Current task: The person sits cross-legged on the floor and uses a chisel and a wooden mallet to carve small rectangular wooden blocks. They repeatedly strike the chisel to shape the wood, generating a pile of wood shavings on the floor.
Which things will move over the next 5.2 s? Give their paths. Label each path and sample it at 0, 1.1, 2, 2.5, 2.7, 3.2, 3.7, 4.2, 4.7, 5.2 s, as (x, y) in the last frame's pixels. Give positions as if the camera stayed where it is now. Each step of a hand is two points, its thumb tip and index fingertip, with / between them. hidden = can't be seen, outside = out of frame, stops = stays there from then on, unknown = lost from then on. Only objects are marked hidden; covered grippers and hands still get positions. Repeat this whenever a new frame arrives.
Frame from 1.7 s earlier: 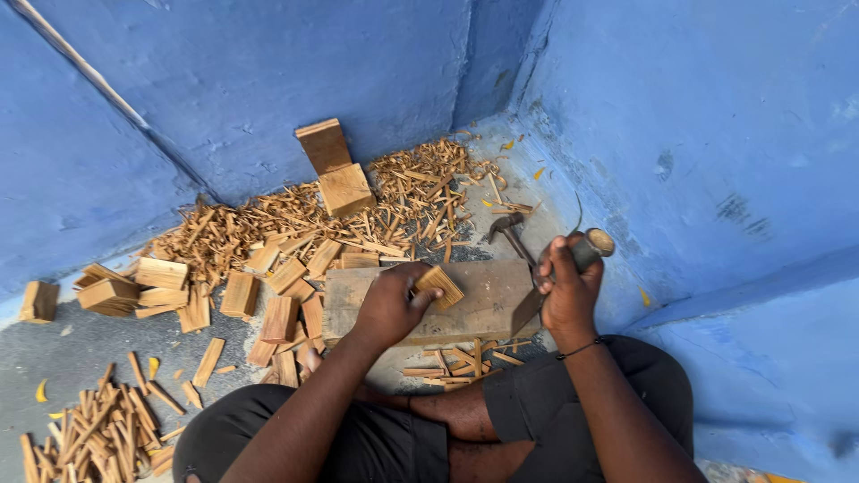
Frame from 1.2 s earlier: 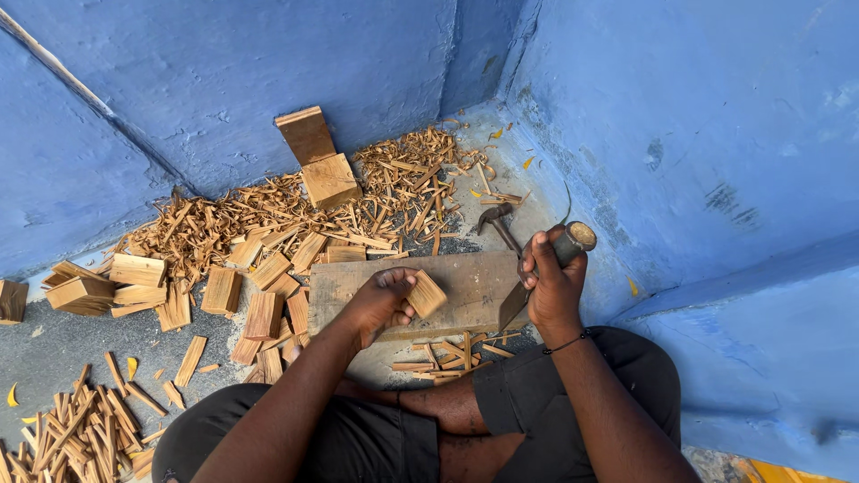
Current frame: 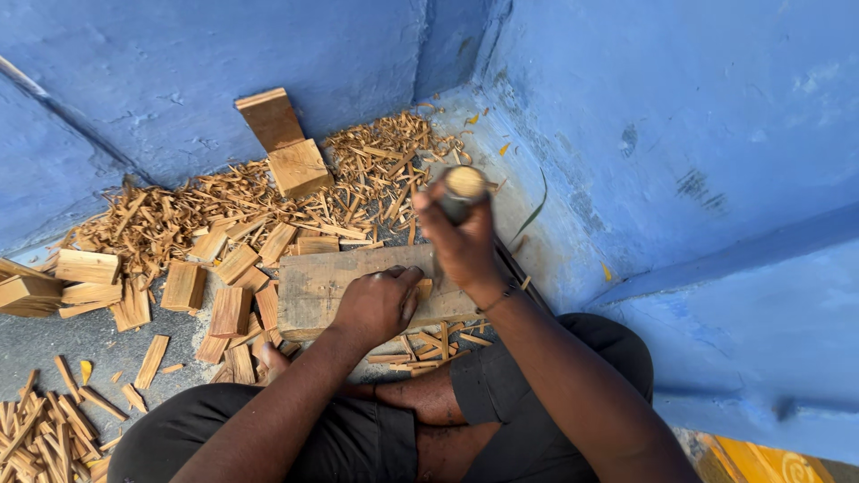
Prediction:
wide-blade chisel with round handle: (454, 208) (430, 219) (444, 225) (457, 231) (461, 220) (433, 231) (474, 219) (452, 214) (443, 219) (436, 228)
small rectangular wooden block: (419, 290) hidden hidden hidden (420, 274) (416, 274) (412, 274) (420, 279) hidden hidden
left hand: (411, 296)/(415, 280) (418, 292)/(409, 285) (418, 291)/(412, 283) (414, 282)/(412, 275) (413, 279)/(416, 270) (413, 281)/(413, 275) (411, 278)/(412, 264) (420, 286)/(415, 277) (423, 288)/(412, 285) (411, 291)/(408, 292)
right hand: (416, 202)/(430, 208) (394, 219)/(404, 225) (407, 218)/(423, 234) (414, 224)/(436, 235) (419, 206)/(436, 207) (402, 218)/(415, 224) (449, 201)/(462, 207) (412, 207)/(428, 211) (405, 216)/(414, 226) (398, 221)/(415, 234)

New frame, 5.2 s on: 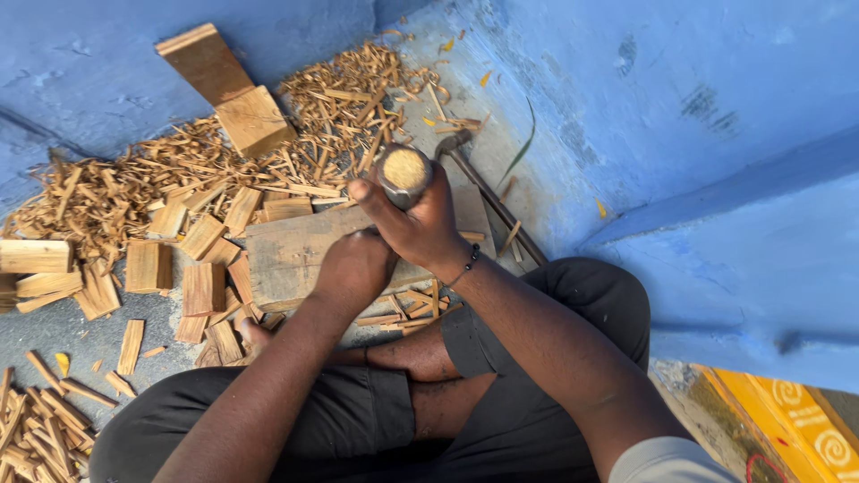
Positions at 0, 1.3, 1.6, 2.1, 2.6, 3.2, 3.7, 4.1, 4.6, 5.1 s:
wide-blade chisel with round handle: (403, 188) (430, 192) (446, 205) (415, 192) (411, 197) (448, 160) (444, 187) (410, 181) (407, 175) (408, 182)
small rectangular wooden block: hidden hidden hidden hidden hidden (376, 235) (382, 246) (390, 241) stops
left hand: (387, 255)/(384, 256) (393, 248)/(394, 232) (396, 252)/(393, 240) (394, 252)/(389, 243) (390, 246)/(387, 237) (379, 239)/(375, 228) (387, 250)/(384, 233) (396, 249)/(389, 237) (400, 250)/(394, 235) (402, 251)/(391, 246)
right hand: (356, 184)/(379, 197) (385, 193)/(411, 192) (394, 199)/(415, 200) (375, 187)/(396, 199) (374, 188)/(391, 204) (435, 151)/(448, 129) (418, 188)/(428, 180) (359, 174)/(386, 184) (359, 168)/(384, 186) (359, 176)/(388, 193)

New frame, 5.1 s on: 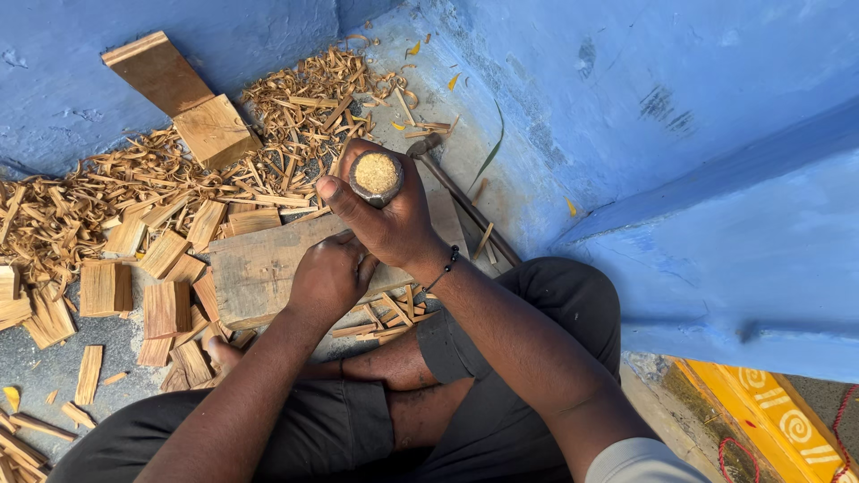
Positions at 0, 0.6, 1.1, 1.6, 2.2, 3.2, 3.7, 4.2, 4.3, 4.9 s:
wide-blade chisel with round handle: (374, 188) (395, 182) (409, 176) (396, 184) (410, 162) (398, 185) (379, 182) (378, 186) (378, 186) (399, 187)
left hand: (376, 256)/(365, 252) (368, 253)/(365, 244) (369, 246)/(365, 236) (369, 245)/(364, 236) (351, 248)/(356, 235) (366, 255)/(373, 239) (374, 257)/(367, 252) (376, 258)/(363, 255) (375, 258)/(362, 255) (369, 251)/(367, 242)
right hand: (323, 184)/(355, 199) (348, 179)/(368, 179) (355, 171)/(377, 173) (352, 177)/(371, 177) (380, 163)/(391, 166) (349, 181)/(374, 190) (328, 177)/(355, 194) (330, 185)/(352, 196) (330, 186)/(351, 195) (342, 180)/(368, 198)

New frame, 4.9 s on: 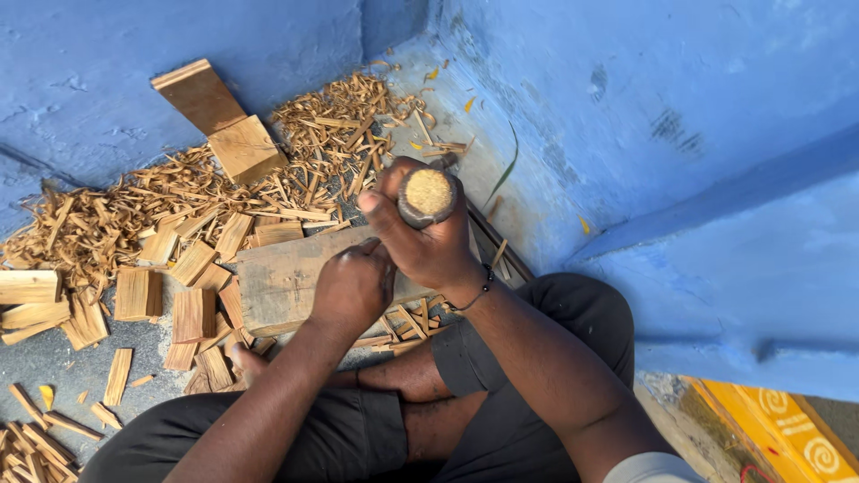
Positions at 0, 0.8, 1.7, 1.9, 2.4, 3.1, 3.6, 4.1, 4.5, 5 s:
wide-blade chisel with round handle: (423, 207) (422, 213) (417, 215) (408, 211) (409, 215) (399, 211) (447, 194) (431, 205) (409, 211) (401, 208)
small rectangular wooden block: hidden hidden hidden hidden hidden hidden (374, 261) (379, 265) (389, 266) (388, 270)
right hand: (369, 200)/(393, 217) (374, 201)/(398, 219) (370, 205)/(391, 221) (369, 203)/(387, 208) (363, 199)/(386, 215) (360, 206)/(378, 221) (413, 187)/(424, 192) (390, 195)/(409, 204) (362, 202)/(384, 218) (353, 204)/(375, 220)

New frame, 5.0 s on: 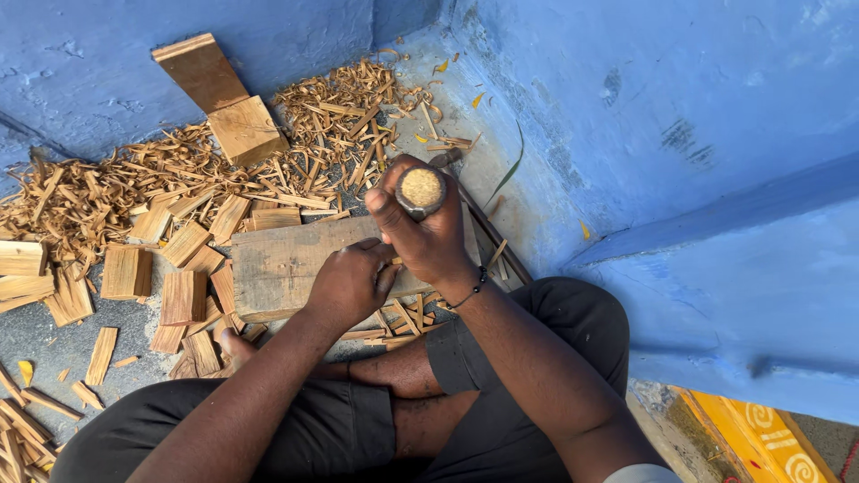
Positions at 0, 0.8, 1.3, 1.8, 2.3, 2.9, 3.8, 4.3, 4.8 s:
wide-blade chisel with round handle: (417, 201) (413, 208) (427, 199) (422, 211) (437, 214) (454, 212) (412, 214) (425, 203) (426, 207)
right hand: (369, 194)/(389, 211) (364, 201)/(385, 217) (383, 184)/(403, 194) (369, 195)/(389, 201) (390, 198)/(409, 198) (403, 202)/(421, 217) (375, 201)/(393, 218) (390, 193)/(402, 204) (382, 189)/(399, 207)

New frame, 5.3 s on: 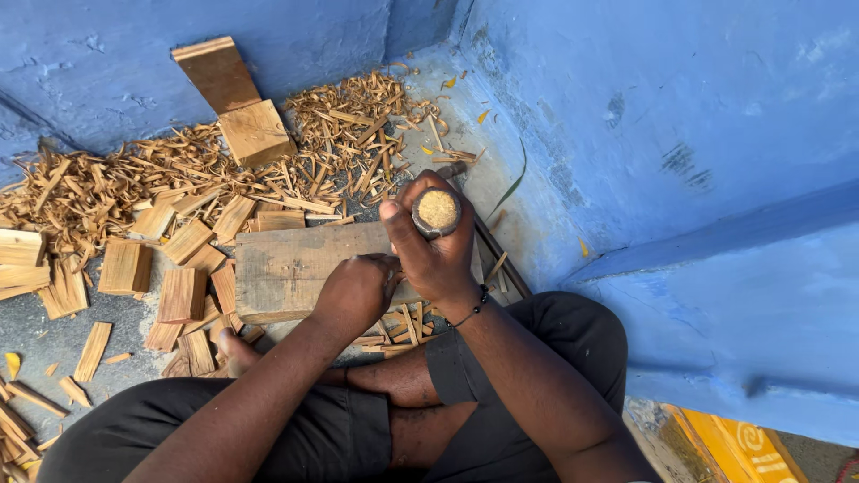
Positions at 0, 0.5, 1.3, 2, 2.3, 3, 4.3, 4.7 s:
wide-blade chisel with round handle: (434, 220) (439, 214) (434, 221) (437, 216) (432, 219) (439, 223) (446, 233) (427, 229)
right hand: (387, 205)/(405, 222) (394, 196)/(410, 216) (385, 208)/(402, 225) (389, 201)/(407, 222) (384, 203)/(403, 223) (392, 209)/(409, 228) (403, 214)/(420, 227) (383, 212)/(403, 228)

